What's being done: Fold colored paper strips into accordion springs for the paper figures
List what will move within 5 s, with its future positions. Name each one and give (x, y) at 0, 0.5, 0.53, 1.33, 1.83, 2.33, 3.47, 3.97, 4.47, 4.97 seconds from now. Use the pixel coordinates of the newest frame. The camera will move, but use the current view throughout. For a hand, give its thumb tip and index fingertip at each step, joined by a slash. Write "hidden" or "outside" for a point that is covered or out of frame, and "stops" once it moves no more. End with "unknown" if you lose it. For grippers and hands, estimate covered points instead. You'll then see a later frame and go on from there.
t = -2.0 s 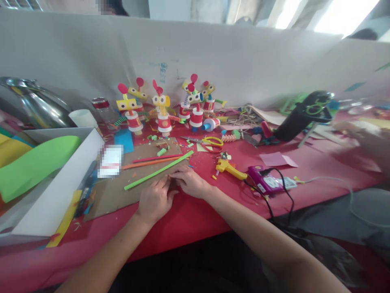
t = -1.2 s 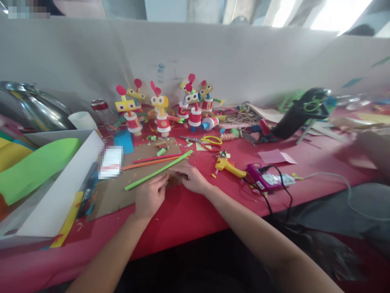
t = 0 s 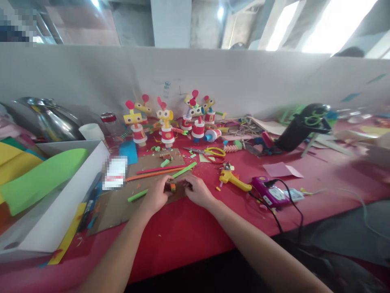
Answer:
small orange folded paper spring: (172, 187) (155, 171) (154, 169) (153, 161) stops
green paper strip: (171, 177) (171, 177) (171, 177) (171, 177) (160, 182) (163, 180) (162, 171) stops
red paper strip: (161, 169) (161, 169) (161, 169) (161, 169) (161, 169) hidden (162, 169) (161, 170) (148, 171) (120, 166)
left hand: (170, 193)/(175, 181) (160, 173)/(155, 168) (159, 172)/(153, 166) (148, 172)/(146, 167) (161, 184)/(155, 170) (157, 183)/(161, 176) (148, 178)/(151, 174) (148, 167)/(145, 158) (157, 168)/(157, 170) (120, 161)/(117, 161)
right hand: (190, 190)/(178, 184) (190, 190)/(179, 185) (190, 190)/(179, 185) (183, 189)/(178, 188) (189, 180)/(182, 176) (181, 177)/(175, 174) (185, 170)/(179, 170) (185, 165)/(181, 166) (173, 175)/(171, 177) (196, 163)/(191, 158)

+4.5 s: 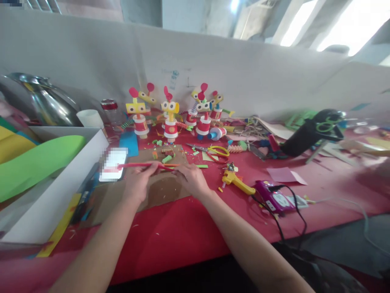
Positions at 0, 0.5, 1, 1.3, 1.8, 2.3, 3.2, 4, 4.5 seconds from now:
red paper strip: (149, 164) (119, 157) (154, 167) (149, 163) (155, 166) (160, 176) (166, 178) (161, 165) (160, 165)
left hand: (159, 162)/(159, 164) (119, 151)/(116, 151) (162, 164)/(160, 165) (124, 152)/(120, 154) (156, 162)/(156, 163) (161, 169)/(160, 167) (168, 176)/(169, 174) (162, 167)/(163, 165) (162, 164)/(163, 163)
right hand: (175, 171)/(173, 172) (199, 160)/(195, 154) (169, 182)/(166, 178) (180, 173)/(178, 177) (174, 177)/(174, 184) (189, 164)/(184, 162) (173, 183)/(163, 183) (165, 179)/(168, 182) (166, 181)/(167, 184)

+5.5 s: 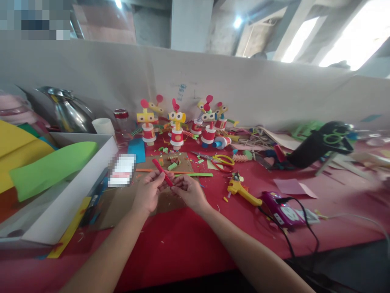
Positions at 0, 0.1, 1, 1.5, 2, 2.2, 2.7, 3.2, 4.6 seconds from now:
red paper strip: (163, 173) (163, 174) (183, 185) (172, 184) (160, 183) (156, 184) (154, 184) (157, 184) (158, 183)
yellow and red scissors: (215, 159) (215, 159) (215, 159) (215, 159) (215, 160) (212, 157) (211, 159) (200, 209) (201, 212)
left hand: (167, 173)/(167, 172) (167, 173)/(166, 172) (171, 181)/(171, 174) (173, 186)/(175, 183) (163, 173)/(163, 173) (157, 172)/(158, 171) (156, 171)/(156, 170) (162, 174)/(161, 174) (165, 176)/(164, 176)
right hand: (171, 188)/(176, 184) (171, 187)/(175, 183) (182, 189)/(177, 191) (183, 180)/(178, 182) (224, 166)/(221, 162) (225, 161)/(218, 154) (217, 169)/(208, 152) (205, 210)/(204, 218) (212, 204)/(203, 233)

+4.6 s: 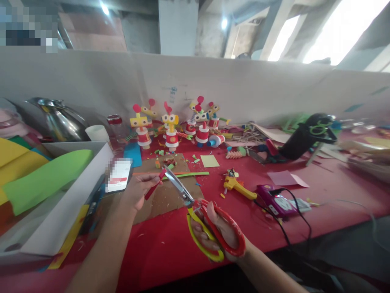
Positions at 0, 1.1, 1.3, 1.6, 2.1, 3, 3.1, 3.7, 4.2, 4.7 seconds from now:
red paper strip: (155, 186) (159, 178) (160, 180) (164, 182) (173, 168) (160, 173) (159, 175) (161, 175) (168, 170) (176, 169)
red paper strip: hidden hidden hidden hidden hidden (166, 169) (178, 163) (184, 160) (191, 158) (162, 181)
yellow and red scissors: (196, 209) (203, 158) (207, 160) stops
left hand: (161, 178)/(160, 178) (165, 179)/(165, 179) (166, 183)/(166, 180) (166, 184)/(168, 183) (169, 180)/(168, 174) (173, 175)/(170, 179) (171, 173)/(168, 177) (176, 177)/(174, 177) (168, 172)/(165, 168) (160, 168)/(163, 172)
right hand: (207, 201)/(201, 230) (209, 158)/(204, 157) (187, 169)/(183, 167) (183, 178)/(178, 181) (189, 170)/(188, 175) (179, 179)/(179, 181) (184, 174)/(184, 177) (182, 177)/(182, 177) (186, 174)/(188, 173) (190, 170)/(190, 170)

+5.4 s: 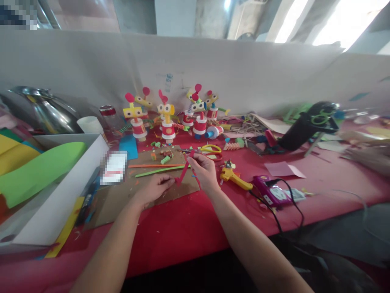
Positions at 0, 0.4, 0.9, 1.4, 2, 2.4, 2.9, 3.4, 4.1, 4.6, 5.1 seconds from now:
red paper strip: (193, 168) (185, 169) (184, 173) (179, 163) (167, 160) (153, 166) (161, 174) (162, 173) (161, 171) (162, 172) (145, 165)
red paper strip: (184, 172) (183, 179) (183, 181) (176, 174) (181, 177) stops
yellow hot glue gun: (231, 175) (231, 175) (231, 175) (231, 175) (231, 175) (231, 175) (231, 173) (197, 185) (192, 183) (193, 184) (226, 172)
left hand: (177, 182)/(178, 186) (180, 189)/(183, 189) (182, 189)/(184, 196) (171, 178)/(174, 179) (177, 176)/(178, 174) (169, 169)/(167, 170) (171, 179)/(169, 178) (171, 181)/(170, 178) (171, 181)/(170, 179) (171, 181)/(170, 179) (157, 164)/(157, 163)
right hand: (188, 157)/(187, 159) (184, 160)/(183, 164) (183, 162)/(182, 165) (178, 172)/(179, 176) (185, 162)/(182, 168) (199, 173)/(196, 171) (238, 181)/(234, 174) (191, 192)/(196, 199) (189, 192)/(196, 197) (189, 192)/(196, 196) (232, 177)/(229, 170)

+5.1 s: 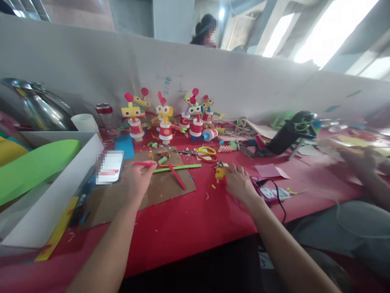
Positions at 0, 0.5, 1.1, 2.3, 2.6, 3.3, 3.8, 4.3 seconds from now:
red paper strip: (144, 164) (144, 164) (154, 166) (154, 167) stops
red paper strip: (177, 177) (180, 163) (178, 162) (178, 161) (179, 161) (179, 161) (175, 158) (177, 157)
left hand: (156, 164)/(156, 163) (157, 163)/(155, 164) (165, 168)/(162, 167) (167, 169)/(165, 168) (169, 174)/(167, 171) (170, 176)/(169, 172) (169, 173)/(166, 170) (172, 172)/(169, 170)
right hand: (226, 178)/(223, 171) (182, 175)/(182, 177) (173, 168)/(177, 170) (172, 169)/(176, 172) (172, 170)/(176, 172) (172, 170)/(176, 172) (181, 165)/(180, 168) (173, 172)/(174, 175)

